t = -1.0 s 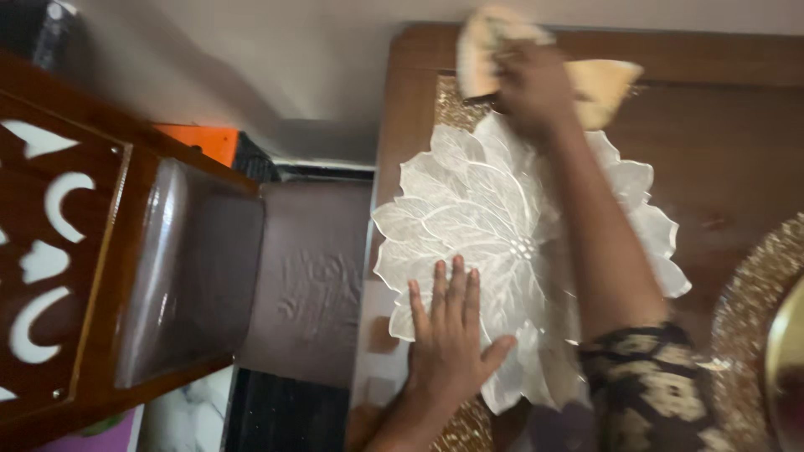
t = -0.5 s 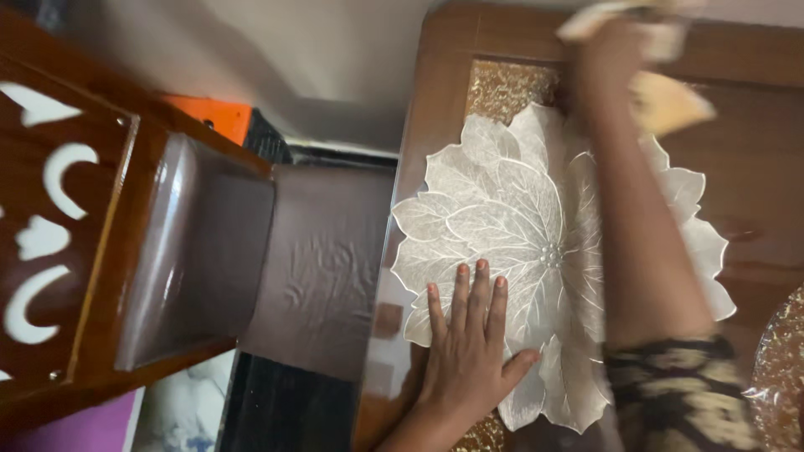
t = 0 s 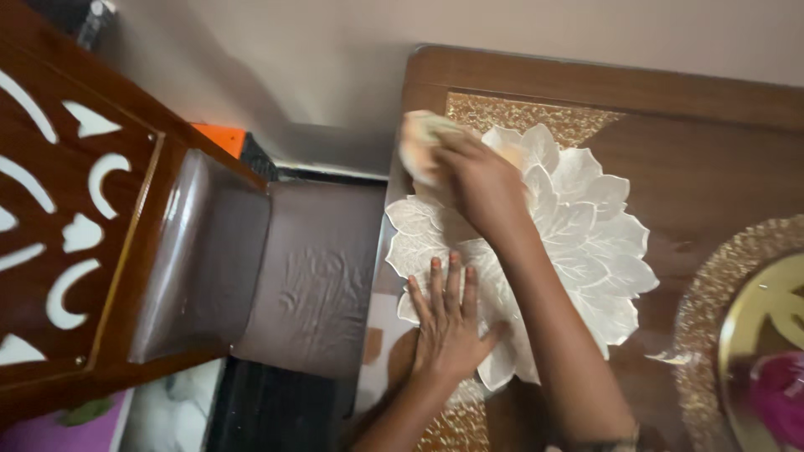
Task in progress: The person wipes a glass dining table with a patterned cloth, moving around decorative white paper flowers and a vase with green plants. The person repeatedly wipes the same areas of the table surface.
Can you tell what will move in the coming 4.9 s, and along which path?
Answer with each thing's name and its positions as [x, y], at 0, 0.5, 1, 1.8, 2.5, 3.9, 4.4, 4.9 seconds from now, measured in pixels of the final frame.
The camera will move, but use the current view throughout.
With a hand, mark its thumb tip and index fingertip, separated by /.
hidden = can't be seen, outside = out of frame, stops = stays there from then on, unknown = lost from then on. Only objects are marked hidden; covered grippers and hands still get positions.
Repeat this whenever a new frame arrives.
peach patterned cloth: [446, 153] [588, 198] [590, 311] [524, 383] outside outside outside outside
left hand: [509, 326]/[466, 263] [505, 323]/[469, 257] [505, 317]/[466, 255] [482, 397]/[457, 337] outside/[437, 392] outside outside outside
right hand: [445, 173]/[438, 156] [538, 209]/[547, 185] [540, 312]/[561, 274] [481, 389]/[486, 345] outside outside outside outside

